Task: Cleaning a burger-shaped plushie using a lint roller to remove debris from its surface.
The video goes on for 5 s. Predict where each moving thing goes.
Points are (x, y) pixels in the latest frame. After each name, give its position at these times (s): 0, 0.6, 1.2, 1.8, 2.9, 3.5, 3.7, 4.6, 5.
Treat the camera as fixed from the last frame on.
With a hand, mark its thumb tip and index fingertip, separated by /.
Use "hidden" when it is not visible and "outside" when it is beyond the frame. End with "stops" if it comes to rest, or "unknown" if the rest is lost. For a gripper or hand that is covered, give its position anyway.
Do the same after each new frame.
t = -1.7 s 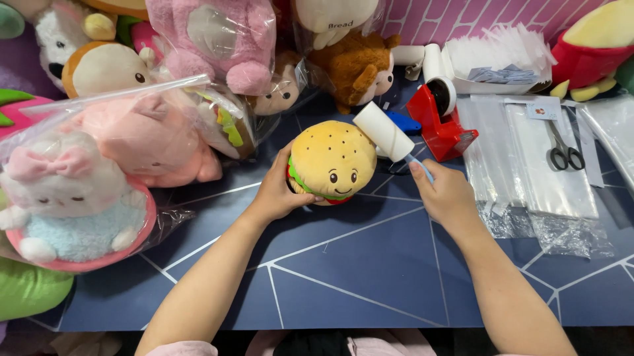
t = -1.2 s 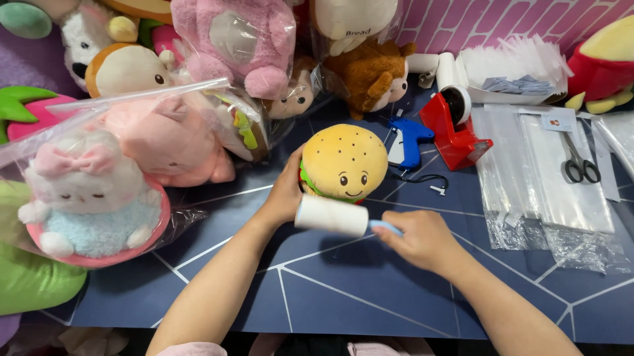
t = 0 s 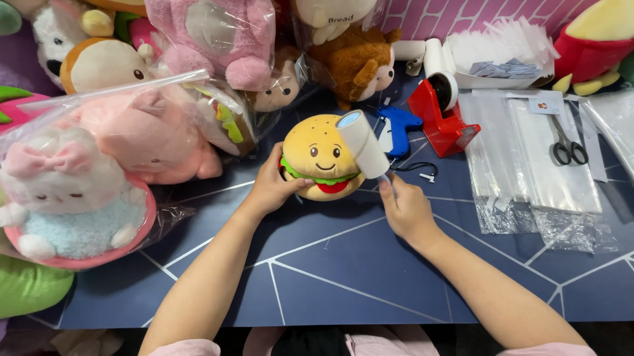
burger plushie: (321, 158) (318, 150) (323, 160) (335, 157) (324, 148) (324, 152) (326, 149) (329, 159) (328, 159)
lint roller with blue handle: (367, 150) (375, 135) (375, 137) (382, 130) (336, 174) (369, 140) (315, 197) (380, 132) (370, 138)
left hand: (316, 181)/(299, 145) (302, 166)/(295, 142) (274, 144)/(278, 142) (303, 173)/(292, 135) (329, 189)/(288, 135) (330, 196)/(292, 134) (320, 194)/(287, 134) (325, 191)/(287, 128) (329, 197)/(283, 126)
right hand: (383, 179)/(379, 188) (390, 174)/(388, 175) (387, 179)/(396, 164) (385, 179)/(398, 162) (365, 202)/(364, 188) (387, 180)/(387, 173) (348, 215)/(346, 205) (403, 173)/(403, 161) (390, 180)/(389, 167)

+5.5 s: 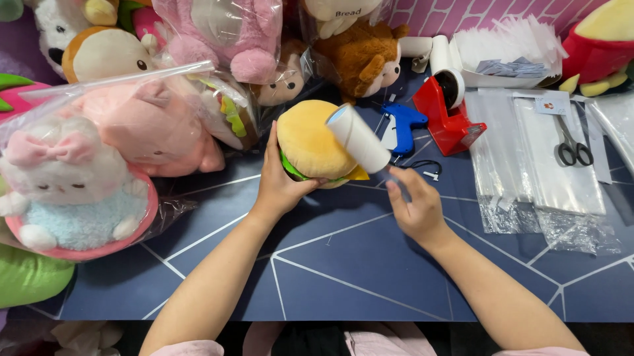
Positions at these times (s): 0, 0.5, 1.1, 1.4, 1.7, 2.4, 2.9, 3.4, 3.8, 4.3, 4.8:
lint roller with blue handle: (363, 144) (345, 160) (360, 144) (323, 185) (364, 150) (354, 156) (323, 188) (381, 130) (328, 190) (384, 125) (355, 159)
left hand: (326, 181)/(269, 120) (330, 184)/(268, 119) (330, 181)/(274, 123) (318, 175)/(274, 124) (328, 178)/(268, 122) (326, 176)/(272, 120) (318, 181)/(283, 123) (332, 186)/(304, 132) (330, 186)/(306, 134) (327, 180)/(274, 128) (322, 179)/(273, 129)
right hand: (388, 182)/(389, 168) (370, 198)/(368, 185) (384, 182)/(380, 169) (362, 210)/(354, 200) (390, 190)/(392, 176) (385, 193)/(383, 180) (360, 215)/(353, 203) (403, 162)/(402, 152) (369, 211)/(359, 201) (404, 166)/(405, 154) (382, 197)/(381, 183)

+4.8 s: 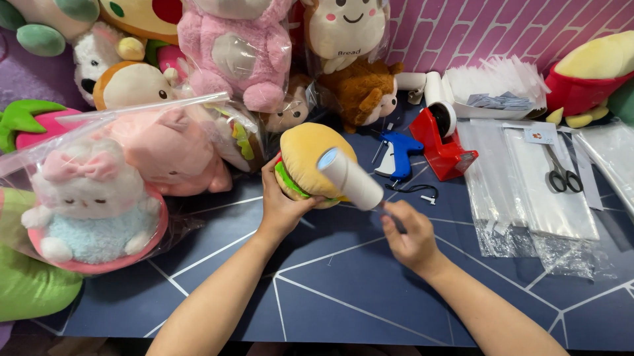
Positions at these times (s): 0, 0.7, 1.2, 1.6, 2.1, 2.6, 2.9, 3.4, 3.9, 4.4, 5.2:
lint roller with blue handle: (356, 183) (379, 163) (367, 168) (373, 170) (341, 192) (374, 157) (342, 196) (369, 163) (363, 188) (356, 185) (374, 156)
left hand: (324, 201)/(279, 154) (320, 200)/(277, 154) (331, 210)/(291, 155) (325, 201)/(296, 154) (325, 204)/(315, 160) (320, 208)/(321, 162) (333, 214)/(310, 166) (305, 189)/(312, 164) (277, 179)/(309, 163) (276, 174)/(307, 162) (318, 201)/(289, 156)
right hand: (382, 219)/(381, 206) (401, 203)/(404, 191) (390, 206)/(391, 194) (395, 206)/(397, 196) (379, 220)/(374, 209) (395, 193)/(394, 183) (380, 222)/(374, 210) (393, 198)/(391, 187) (390, 216)/(387, 201) (379, 212)/(375, 206) (395, 200)/(398, 184)

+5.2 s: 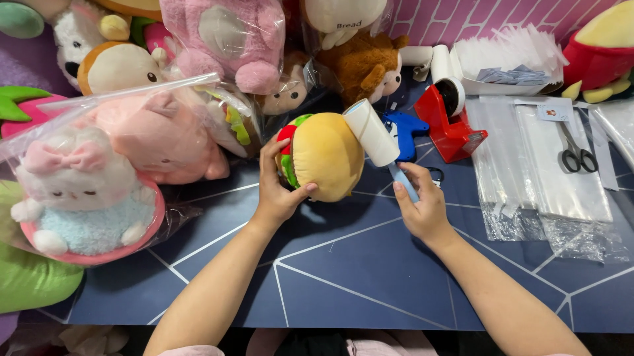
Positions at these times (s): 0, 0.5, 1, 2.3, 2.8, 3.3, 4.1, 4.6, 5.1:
burger plushie: (322, 157) (321, 148) (323, 150) (318, 149) (318, 150) (326, 151) (333, 149) (329, 157) (322, 160)
lint roller with blue handle: (375, 138) (338, 179) (358, 154) (352, 158) (352, 159) (370, 145) (326, 196) (374, 142) (384, 133)
left hand: (318, 187)/(286, 141) (275, 154)/(276, 136) (329, 198)/(289, 132) (316, 172)/(289, 137) (317, 174)/(288, 136) (327, 187)/(294, 132) (321, 187)/(301, 137) (310, 187)/(303, 137) (307, 183)/(286, 142)
right hand: (398, 184)/(401, 167) (373, 212)/(370, 195) (385, 198)/(382, 184) (384, 200)/(380, 186) (382, 199)/(378, 185) (391, 191)/(388, 180) (364, 219)/(357, 199) (392, 184)/(392, 164) (400, 177)/(402, 161)

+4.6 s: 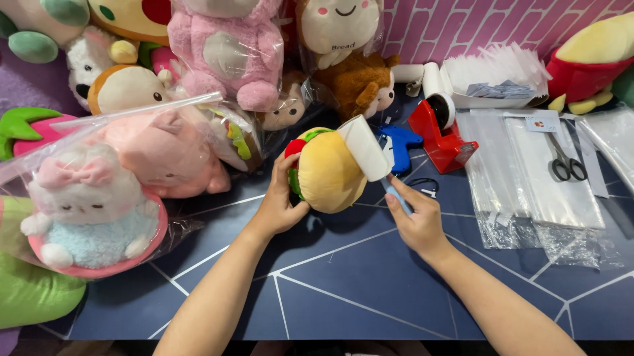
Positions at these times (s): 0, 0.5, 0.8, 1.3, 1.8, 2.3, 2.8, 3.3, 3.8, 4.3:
lint roller with blue handle: (369, 155) (379, 147) (364, 161) (367, 161) (379, 150) (375, 151) (373, 153) (363, 173) (356, 168) (361, 162)
left hand: (309, 200)/(301, 152) (306, 195)/(286, 157) (300, 194)/(284, 155) (297, 183)/(287, 153) (305, 197)/(304, 156) (330, 214)/(299, 150) (327, 205)/(298, 152) (323, 200)/(290, 150) (321, 196)/(291, 149) (314, 192)/(282, 149)
right hand: (389, 196)/(388, 176) (396, 188)/(397, 173) (382, 199)/(381, 183) (389, 199)/(389, 185) (392, 187)/(392, 180) (389, 189)/(390, 179) (388, 194)/(390, 181) (388, 208)/(390, 192) (376, 205)/(373, 189) (378, 202)/(378, 188)

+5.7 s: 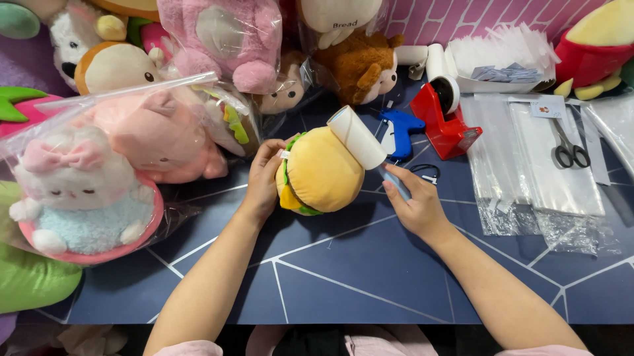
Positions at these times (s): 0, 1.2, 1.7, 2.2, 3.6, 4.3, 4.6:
burger plushie: (320, 171) (335, 151) (338, 152) (330, 147) (327, 150) (327, 151) (341, 161)
lint roller with blue handle: (362, 143) (386, 128) (367, 143) (341, 174) (358, 136) (354, 156) (402, 116)
left hand: (282, 153)/(286, 146) (319, 183)/(299, 132) (327, 187)/(305, 136) (320, 185)/(298, 131) (321, 181)/(314, 137) (323, 183)/(296, 141) (330, 196)/(299, 152)
right hand: (385, 181)/(383, 169) (407, 172)/(409, 157) (396, 176)/(394, 160) (381, 200)/(372, 184) (384, 176)/(379, 157) (379, 186)/(378, 175) (421, 154)/(418, 162)

